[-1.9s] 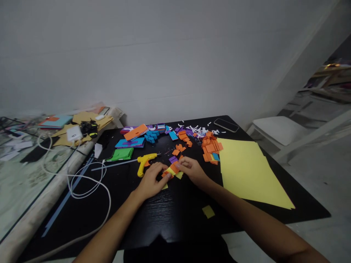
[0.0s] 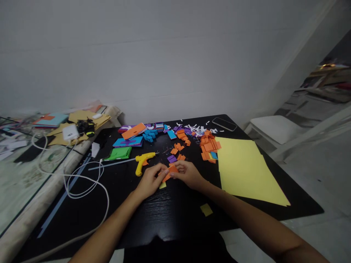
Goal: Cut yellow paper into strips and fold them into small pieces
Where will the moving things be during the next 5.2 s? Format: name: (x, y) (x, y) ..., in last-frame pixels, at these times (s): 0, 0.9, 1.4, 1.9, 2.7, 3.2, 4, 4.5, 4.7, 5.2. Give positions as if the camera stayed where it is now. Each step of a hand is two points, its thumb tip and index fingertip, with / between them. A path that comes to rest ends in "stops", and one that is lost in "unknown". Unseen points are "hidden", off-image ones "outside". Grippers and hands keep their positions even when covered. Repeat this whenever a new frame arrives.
orange and yellow folded paper piece: (171, 172) (170, 171) (170, 174) (189, 153) (190, 157) stops
black-handled scissors: hidden hidden hidden (173, 167) (171, 167) (160, 175) (157, 167) stops
left hand: (169, 171)/(169, 173) (170, 172)/(169, 172) (169, 172)/(169, 175) (164, 169)/(166, 171) (168, 175)/(170, 167) (165, 172)/(165, 170) (168, 173)/(163, 179) (168, 175)/(163, 182) unknown
right hand: (169, 175)/(171, 170) (170, 173)/(171, 170) (170, 175)/(171, 170) (190, 151)/(189, 147) (179, 164)/(179, 165) (180, 174)/(177, 171) (197, 149)/(196, 148) unknown

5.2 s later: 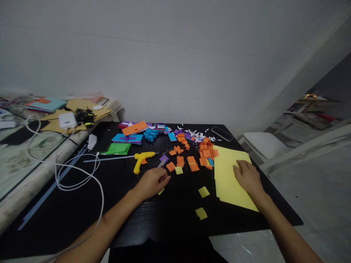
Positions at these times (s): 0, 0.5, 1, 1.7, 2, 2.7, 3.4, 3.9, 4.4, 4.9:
yellow paper sheet: (234, 176) (234, 176) (234, 176) (234, 176) (232, 175) (182, 176) (167, 177) (168, 186) (162, 196) (159, 198)
left hand: (169, 177)/(164, 183) (169, 177)/(164, 183) (169, 178)/(164, 183) (170, 178)/(164, 183) (169, 177)/(163, 182) (171, 185)/(173, 168) (169, 173)/(170, 165) (175, 185)/(176, 167) (172, 170)/(170, 167) (170, 169)/(170, 172)
right hand: (235, 165)/(236, 162) (234, 163)/(238, 163) (233, 161)/(237, 163) (233, 161)/(237, 162) (241, 159)/(245, 166) (178, 155)/(178, 166) (167, 183)/(170, 180) (176, 162)/(180, 167) (171, 169)/(174, 172) (171, 171)/(172, 173)

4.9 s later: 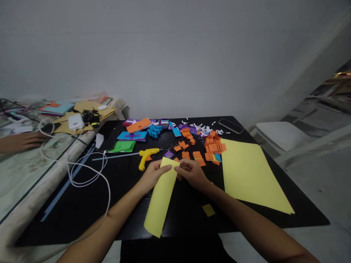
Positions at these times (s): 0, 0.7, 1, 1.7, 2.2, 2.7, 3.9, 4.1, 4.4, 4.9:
yellow paper sheet: (161, 197) (161, 200) (160, 202) (157, 204) (156, 204) (155, 205) (154, 207) (154, 207) (155, 206) (155, 205)
left hand: (173, 166)/(174, 168) (173, 169)/(174, 169) (173, 168)/(174, 170) (173, 170)/(174, 171) (173, 171)/(173, 173) stops
right hand: (174, 168)/(176, 170) (175, 167)/(176, 172) (174, 168)/(175, 171) (176, 171)/(175, 166) (176, 171)/(174, 166) (176, 173)/(175, 168) stops

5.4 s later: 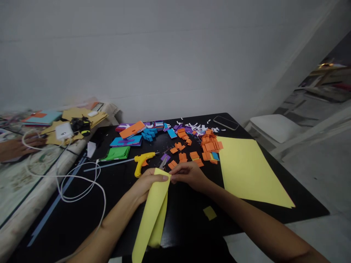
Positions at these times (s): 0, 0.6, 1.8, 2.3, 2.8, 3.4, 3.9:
yellow paper sheet: (152, 215) (152, 214) (157, 207) (164, 197) (167, 161) (183, 198) (183, 190)
left hand: (169, 178)/(171, 179) (169, 176)/(169, 177) (164, 165)/(164, 168) (169, 169)/(168, 174) (150, 156)/(151, 157) (168, 176)/(166, 179) (167, 168)/(162, 163)
right hand: (171, 180)/(170, 175) (173, 173)/(172, 176) (173, 170)/(176, 173) (175, 162)/(177, 168) (187, 159)/(185, 161) (176, 170)/(170, 175) (173, 171)/(172, 167)

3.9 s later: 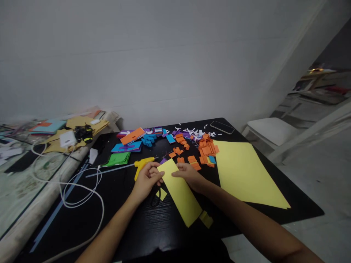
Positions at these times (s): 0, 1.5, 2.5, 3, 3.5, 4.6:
yellow paper sheet: (180, 193) (187, 196) (190, 199) stops
left hand: (165, 172)/(161, 167) (169, 178)/(167, 170) (169, 180)/(169, 172) stops

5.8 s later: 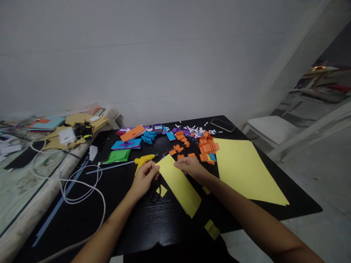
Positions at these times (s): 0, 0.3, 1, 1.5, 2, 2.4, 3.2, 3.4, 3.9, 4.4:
yellow paper sheet: (179, 186) (181, 192) (172, 175) (170, 189) (169, 179) (176, 167) (168, 188) (168, 181) (153, 159) (161, 166)
left hand: (160, 166)/(157, 175) (161, 170)/(162, 174) (156, 164)/(154, 169) (164, 178)/(164, 181) (161, 171)/(160, 175) (157, 168)/(157, 170) (160, 173)/(161, 165) (164, 176)/(162, 179) (148, 159)/(149, 163) (155, 164)/(156, 169)
right hand: (173, 164)/(175, 169) (171, 173)/(173, 176) (180, 164)/(182, 167) (176, 174)/(177, 175) (180, 155)/(180, 157) (187, 148)/(188, 149) (179, 157)/(180, 157) (178, 157)/(180, 156) (205, 256)/(206, 256) (172, 169)/(171, 164)

